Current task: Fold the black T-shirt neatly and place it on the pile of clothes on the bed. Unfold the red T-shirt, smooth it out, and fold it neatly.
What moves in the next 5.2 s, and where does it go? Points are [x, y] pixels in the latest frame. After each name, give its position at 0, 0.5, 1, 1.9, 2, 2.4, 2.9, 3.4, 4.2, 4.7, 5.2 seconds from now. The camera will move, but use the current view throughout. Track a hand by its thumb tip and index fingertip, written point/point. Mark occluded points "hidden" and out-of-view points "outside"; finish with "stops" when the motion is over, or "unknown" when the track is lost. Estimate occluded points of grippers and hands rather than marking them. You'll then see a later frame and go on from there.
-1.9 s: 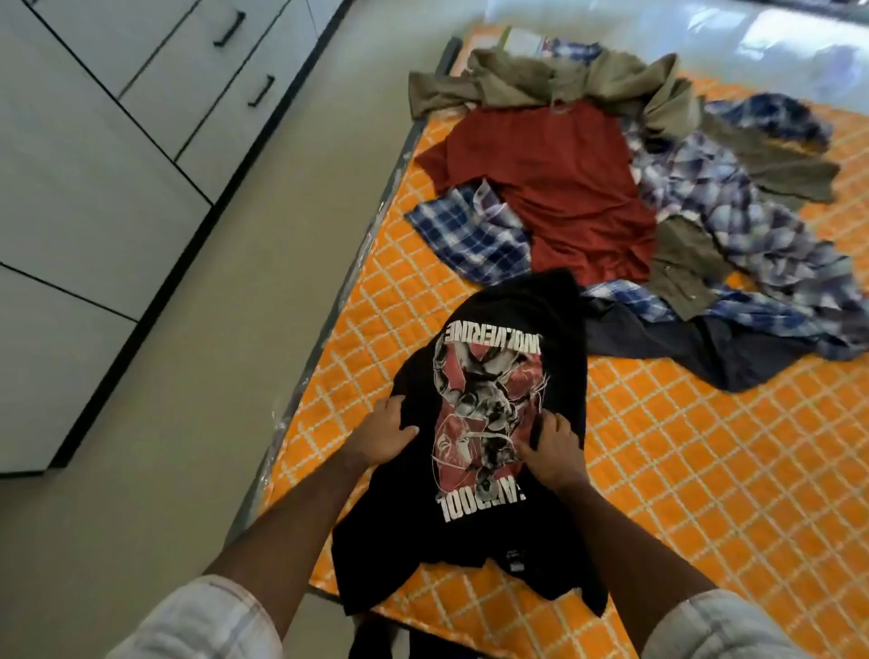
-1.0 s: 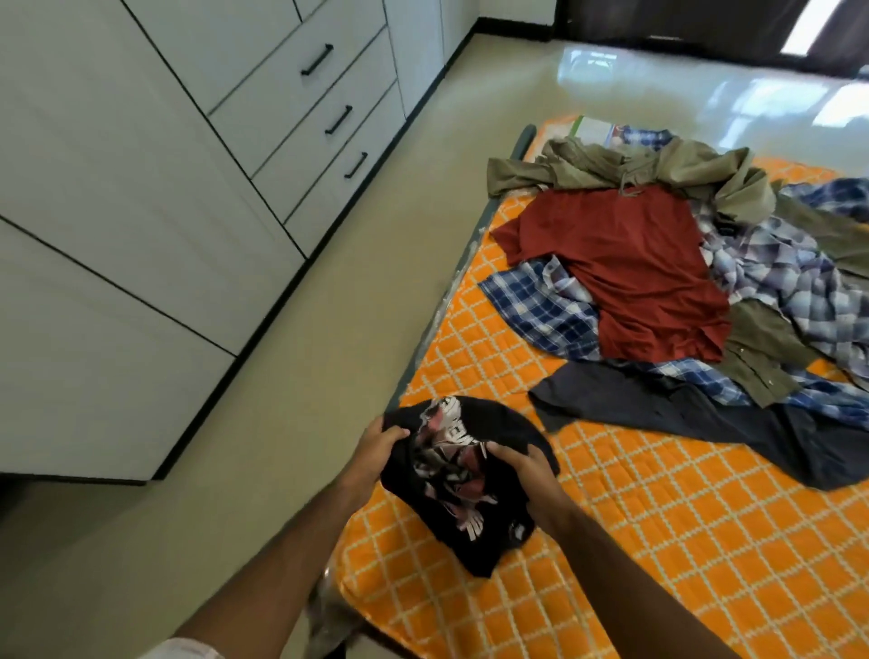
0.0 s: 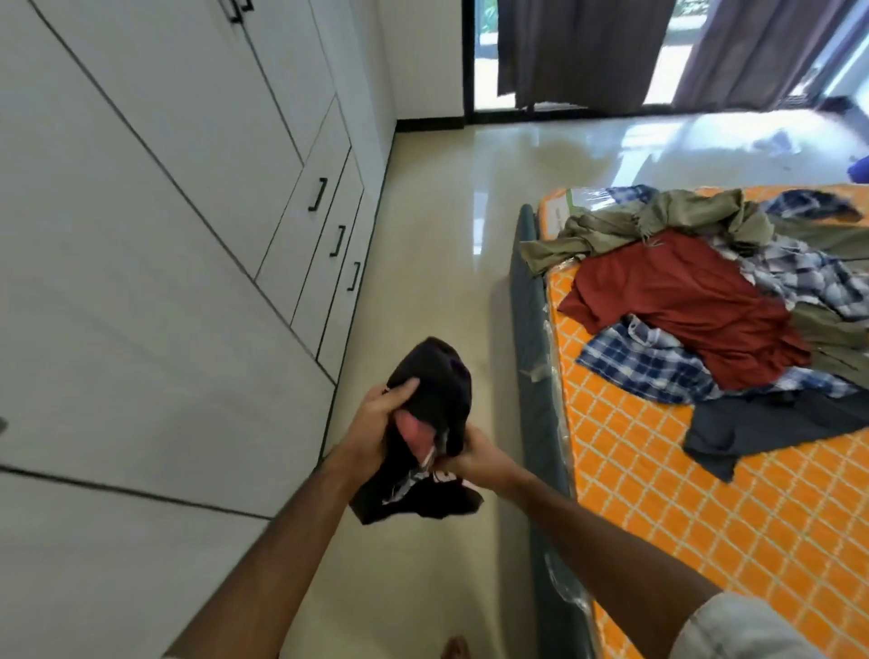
black printed T-shirt: [424, 435] [598, 358] [676, 263] [647, 300] [660, 296] [698, 272] outside [856, 292] outside outside outside
red T-shirt: [686, 299] [686, 299] [686, 299] [686, 299] [736, 274] [761, 234] outside [866, 219] outside outside outside
pile of olive and plaid clothes: [767, 299] [767, 299] [767, 299] [760, 273] [756, 266] [757, 244] [807, 235] [796, 253] [843, 294] outside outside
left hand: [423, 376]/[434, 378] [562, 322]/[565, 314] [643, 252]/[641, 241] [654, 230]/[621, 224] [680, 238]/[647, 232] [719, 256]/[697, 238] [830, 202]/[815, 205] [778, 215]/[742, 190] [844, 260]/[833, 253] outside outside
right hand: [430, 459]/[428, 424] [595, 332]/[602, 322] [699, 283]/[710, 296] [730, 331]/[756, 370] [730, 301]/[746, 340] [727, 247]/[743, 252] outside [838, 266]/outside outside outside outside

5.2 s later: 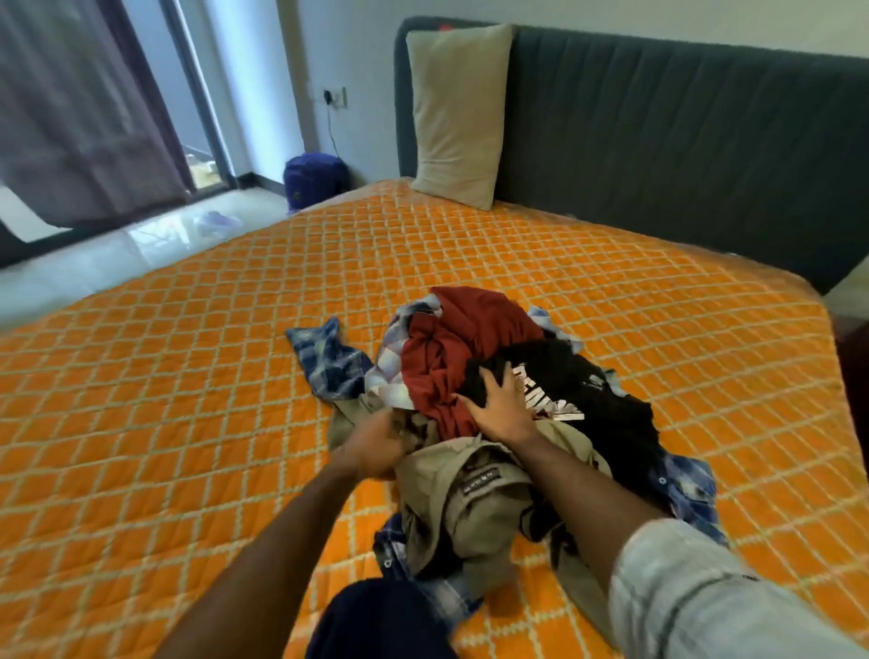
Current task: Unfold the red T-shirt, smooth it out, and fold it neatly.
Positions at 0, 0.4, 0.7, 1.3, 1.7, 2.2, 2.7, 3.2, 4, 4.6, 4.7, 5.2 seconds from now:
red T-shirt: [455, 347] [445, 348] [443, 354] [486, 316] [475, 224] [382, 140] outside outside outside outside hidden outside
pile of olive and plaid clothes: [475, 469] [332, 366] stops
left hand: [404, 442]/[407, 431] [308, 463]/[326, 451] [352, 416]/[363, 399] [481, 314]/[472, 285] outside outside unknown
right hand: [451, 395]/[480, 370] [452, 386]/[470, 367] [440, 352]/[450, 355] [483, 148]/[467, 162] [476, 249]/[475, 228] outside outside outside outside unknown

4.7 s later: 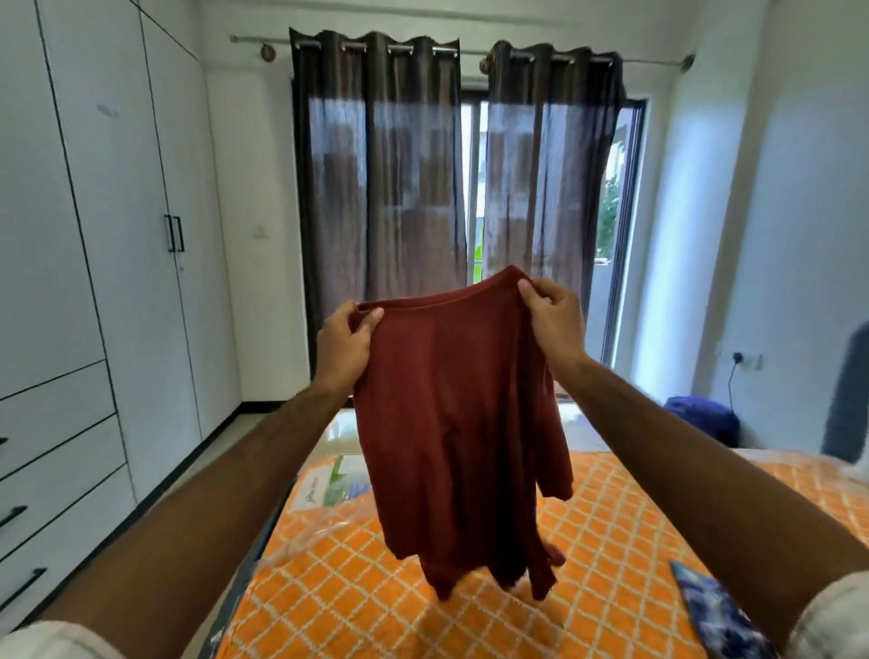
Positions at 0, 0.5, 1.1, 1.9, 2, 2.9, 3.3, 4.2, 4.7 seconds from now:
red T-shirt: [455, 428] [497, 484] [503, 466] [460, 553] [461, 576] [470, 591] stops
left hand: [378, 308]/[375, 319] [370, 339]/[378, 337] [408, 342]/[418, 349] [402, 470]/[400, 455] [417, 507]/[403, 477] [430, 642]/[417, 632] outside [361, 622]/[382, 606] [294, 640]/[309, 619]
right hand: [520, 284]/[510, 287] [568, 290]/[560, 295] [633, 361]/[614, 370] [511, 463]/[515, 450] [504, 503]/[516, 477] outside/[537, 638] outside outside [651, 658]/[628, 636]

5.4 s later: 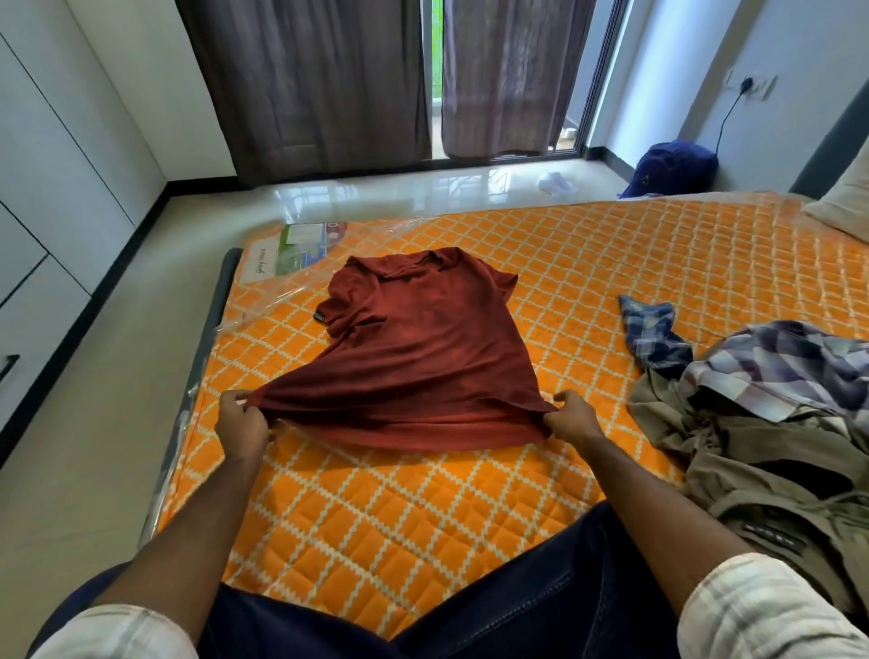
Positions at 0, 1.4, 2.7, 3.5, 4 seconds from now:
red T-shirt: [421, 353] [416, 237] [419, 406] [410, 406] [403, 389]
left hand: [250, 411]/[253, 399] outside [256, 512]/[235, 537] [299, 395]/[289, 378] [300, 352]/[304, 340]
right hand: [548, 420]/[554, 406] outside [566, 430]/[573, 457] [389, 443]/[384, 437] [247, 499]/[260, 488]

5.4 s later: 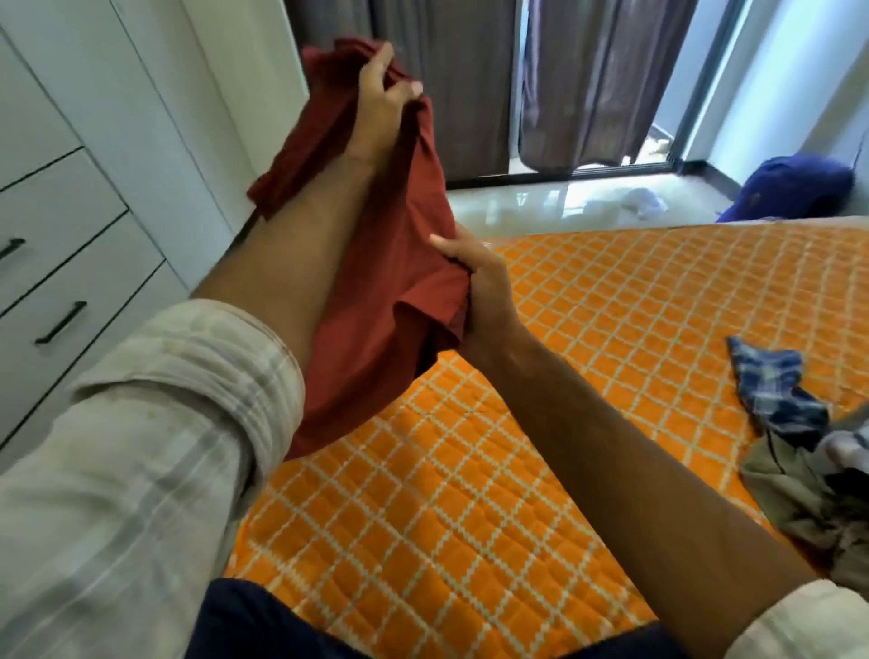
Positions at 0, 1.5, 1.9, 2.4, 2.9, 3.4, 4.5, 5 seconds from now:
red T-shirt: [387, 258] [488, 395] [480, 403] [480, 403] [485, 411] [493, 432] [483, 425] [483, 412]
left hand: [418, 102]/[385, 82] [396, 517]/[403, 478] [341, 507]/[345, 489] [406, 509]/[416, 486] [433, 539]/[446, 524] [484, 433]/[482, 408] [400, 319]/[418, 309] [415, 320]/[420, 317]
right hand: [425, 248]/[410, 217] [534, 512]/[525, 475] [553, 498]/[535, 473] [596, 489]/[586, 471] [604, 520]/[588, 499] [557, 444]/[561, 424] [508, 328]/[500, 321] [517, 313]/[518, 308]

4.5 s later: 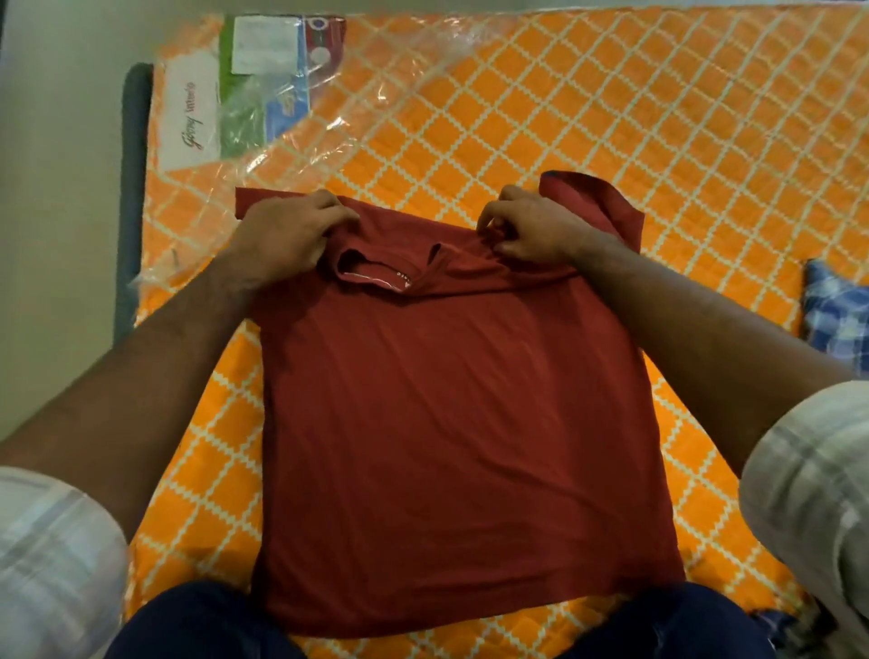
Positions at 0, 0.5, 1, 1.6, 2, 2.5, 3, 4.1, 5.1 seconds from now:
red T-shirt: [455, 414] [456, 406] [461, 371] [462, 356] [460, 352] [480, 354] [485, 362] [448, 360] [441, 371]
left hand: [316, 236]/[348, 212] [343, 237]/[352, 226] [415, 169]/[412, 131] [492, 263]/[518, 216] [500, 265]/[517, 220] [610, 249]/[607, 205] [503, 234]/[515, 200] [259, 225]/[245, 209] [135, 234]/[124, 236]
right hand: [501, 249]/[488, 234] [518, 224]/[522, 217] [593, 178]/[612, 159] [671, 189]/[674, 198] [659, 229]/[674, 234] [720, 253]/[725, 249] [600, 229]/[589, 200] [300, 187]/[295, 176] [222, 222]/[246, 206]

